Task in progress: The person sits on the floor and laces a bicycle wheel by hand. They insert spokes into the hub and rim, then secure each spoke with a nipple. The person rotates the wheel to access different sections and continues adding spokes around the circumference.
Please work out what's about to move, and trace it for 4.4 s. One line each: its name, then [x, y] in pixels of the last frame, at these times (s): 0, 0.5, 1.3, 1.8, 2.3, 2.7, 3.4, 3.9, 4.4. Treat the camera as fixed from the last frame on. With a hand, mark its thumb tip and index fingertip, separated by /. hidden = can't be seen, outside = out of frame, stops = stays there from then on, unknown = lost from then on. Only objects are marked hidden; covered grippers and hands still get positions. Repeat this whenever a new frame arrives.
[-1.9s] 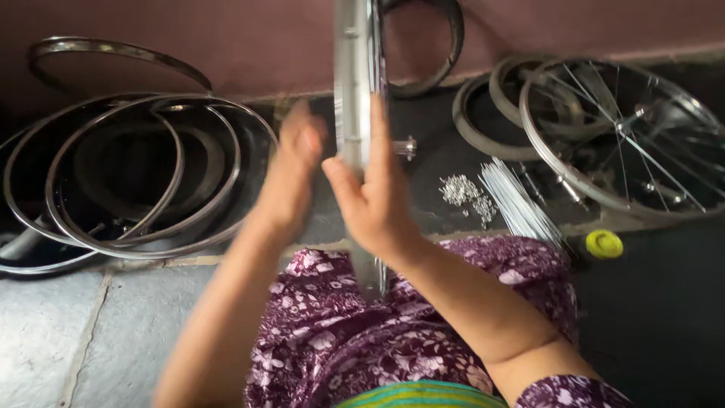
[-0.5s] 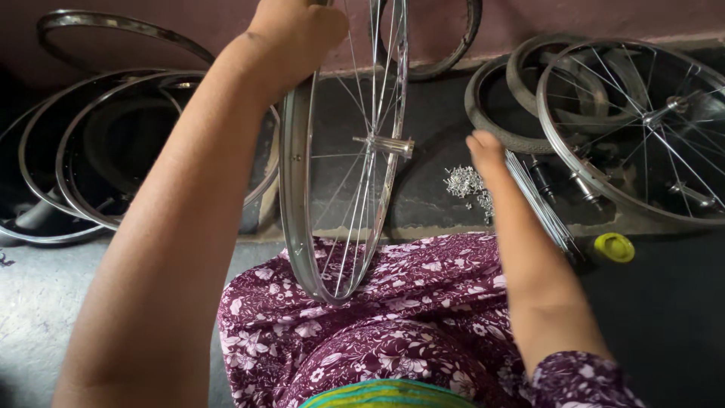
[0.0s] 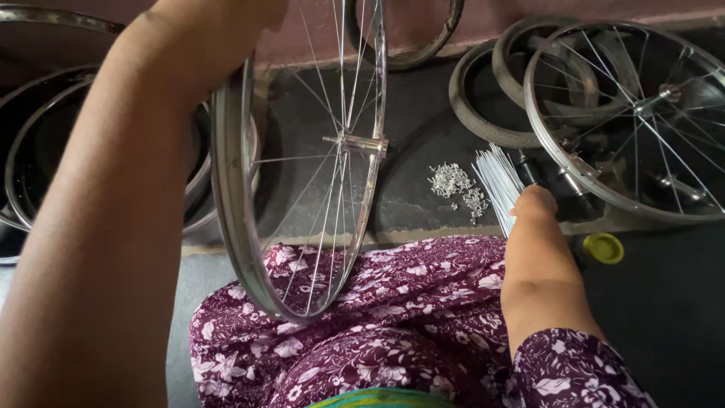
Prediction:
partly laced bicycle wheel: [340, 141] [339, 143] [330, 151] [334, 155] [333, 154] [333, 154] [333, 153] [334, 153] [341, 145]
thin steel spoke: hidden hidden [386, 154] [398, 156] [243, 174] [248, 183] [305, 169] [382, 165] [440, 146]
left hand: [278, 7]/[275, 27] outside/[284, 20] [178, 16]/outside [309, 167]/[317, 162] [117, 182]/[134, 183] [155, 177]/[167, 175] [217, 154]/[225, 159] [258, 159]/[246, 157] [286, 247]/[229, 145]
right hand: [506, 216]/[528, 207] [512, 201]/[525, 195] [381, 153]/[385, 151] [371, 166]/[379, 158] [363, 172]/[367, 138] [363, 178]/[365, 137] [364, 179]/[364, 136] [366, 176]/[377, 143] [408, 150]/[415, 143]

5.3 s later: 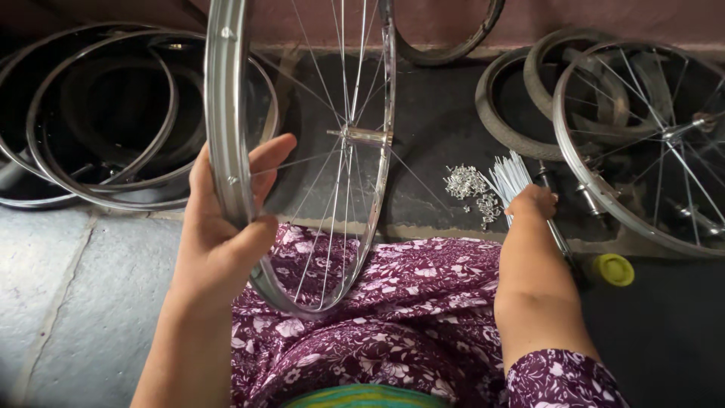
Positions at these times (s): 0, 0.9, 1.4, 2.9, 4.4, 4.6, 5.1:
partly laced bicycle wheel: [343, 134] [343, 132] [332, 125] stops
thin steel spoke: hidden hidden [502, 152] [441, 140] [446, 144] [442, 144] [424, 155]
left hand: [267, 225]/[232, 125] [251, 225]/[217, 126] [203, 196]/[163, 99] [168, 178]/[115, 110] stops
right hand: [505, 212]/[531, 196] [524, 199]/[538, 194] [499, 135]/[496, 125] [432, 139]/[419, 139] [431, 139]/[420, 136] [428, 142]/[417, 137] [418, 153]/[419, 150]

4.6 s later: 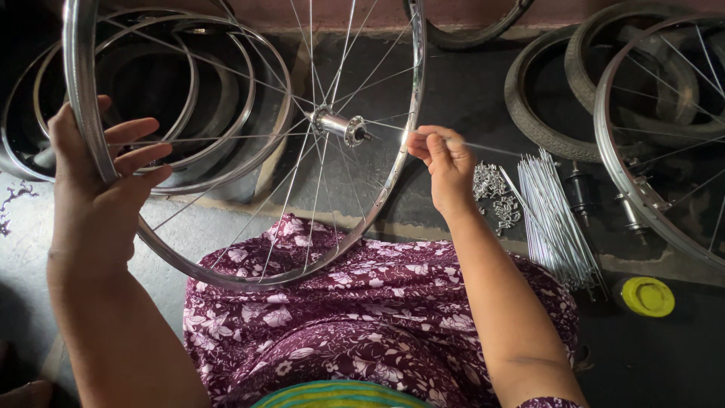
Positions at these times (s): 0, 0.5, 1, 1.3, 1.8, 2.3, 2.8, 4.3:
partly laced bicycle wheel: [318, 118] [320, 118] [328, 122] [340, 125] [353, 133] stops
thin steel spoke: [447, 138] [426, 150] [412, 148] [397, 135] [402, 139] [400, 143] [376, 135] [328, 115]
left hand: [144, 173]/[93, 97] [145, 168]/[91, 98] [169, 205]/[117, 118] [202, 227]/[145, 151] [224, 159]/[250, 126] [344, 114]/[351, 109] [299, 103]/[299, 107] [255, 71]/[268, 78]
right hand: [432, 136]/[420, 131] [419, 148]/[420, 145] [409, 147]/[416, 148] [398, 136]/[404, 136] [382, 156]/[396, 134] stops

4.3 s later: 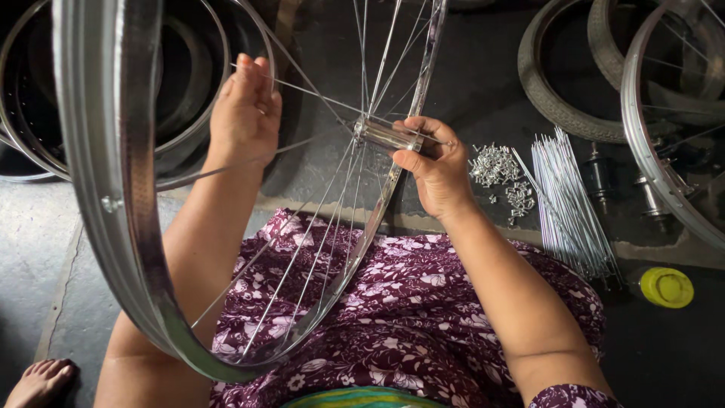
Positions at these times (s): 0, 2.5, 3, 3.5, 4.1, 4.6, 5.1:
partly laced bicycle wheel: [361, 129] [351, 124] [349, 121] [347, 150] [353, 137] [359, 135] [359, 139]
thin steel spoke: [328, 100] hidden hidden [505, 63] hidden hidden [412, 79]
left hand: [238, 49]/[253, 56] outside [40, 39]/outside [216, 109]/outside [207, 18]/outside [209, 8]/outside [233, 7]/outside
right hand: [397, 156]/[409, 124] [383, 160]/[392, 127] [382, 152]/[387, 129] [425, 123]/[412, 119] [400, 153]/[394, 153] [374, 156]/[379, 149] [403, 81]/[382, 61]

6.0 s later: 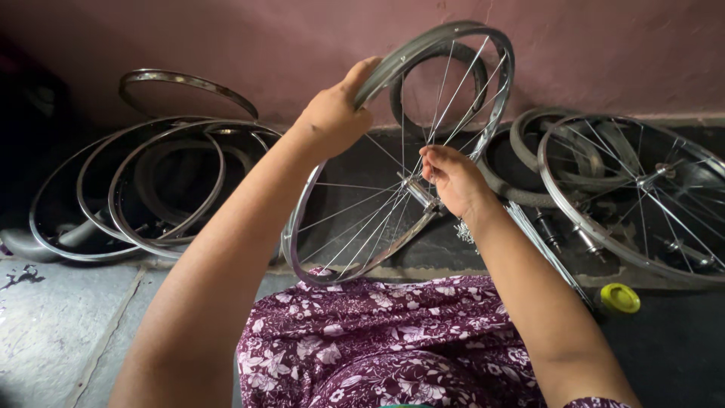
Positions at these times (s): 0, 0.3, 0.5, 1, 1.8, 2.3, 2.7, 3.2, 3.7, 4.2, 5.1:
thin steel spoke: [432, 145] [430, 135] [428, 132] [416, 136] [408, 138] [413, 147] stops
left hand: [361, 114]/[375, 58] [359, 115]/[375, 58] [355, 109]/[371, 49] [337, 109]/[357, 49] [370, 74]/[362, 61] [381, 78]/[378, 77] [387, 75]/[382, 75] [385, 73]/[385, 72] [387, 74]/[386, 85] [386, 80]/[389, 91] [373, 86]/[376, 99]
right hand: [429, 147]/[420, 147] [421, 139]/[416, 145] [418, 139]/[413, 145] [409, 140]/[407, 142] [403, 144]/[415, 143] [407, 145]/[417, 143] [409, 146]/[419, 145] [406, 147]/[410, 152] [412, 148]/[415, 150] [416, 157]/[421, 153] [426, 168]/[419, 166]

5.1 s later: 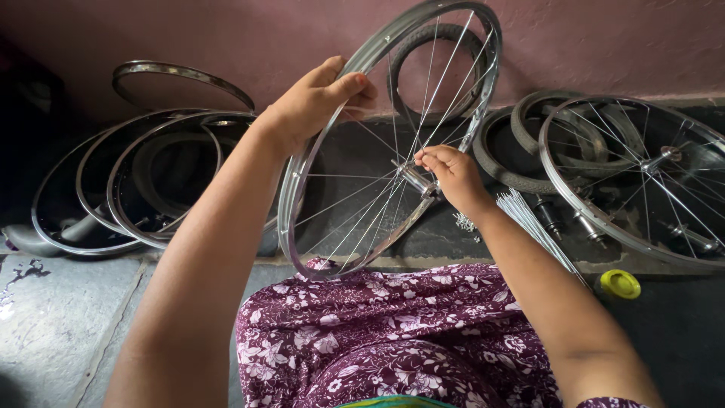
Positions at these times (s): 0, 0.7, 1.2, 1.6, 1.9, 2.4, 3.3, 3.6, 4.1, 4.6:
partly laced bicycle wheel: [402, 169] [410, 178] [400, 177] [388, 174] [395, 174] [394, 174] [412, 163] [404, 161] [408, 167] [406, 173]
laced silver bicycle wheel: [649, 167] [649, 167] [649, 167] [649, 167] [649, 167] [649, 167] [659, 172] [674, 182] [685, 238] [691, 258]
left hand: [362, 73]/[366, 86] [388, 124]/[393, 96] [368, 129]/[374, 95] [355, 123]/[360, 92] [380, 118]/[384, 87] [371, 119]/[376, 88] [370, 123]/[380, 83] [354, 117]/[368, 82] [373, 119]/[384, 86] [367, 133]/[386, 95]
right hand: [421, 156]/[414, 155] [460, 162]/[485, 132] [552, 231]/[592, 254] [562, 222]/[624, 242] [547, 221]/[608, 225] [540, 216]/[580, 200] [614, 234]/[622, 238] [648, 238]/[652, 237] [635, 305]/[650, 312] [629, 333]/[641, 338]

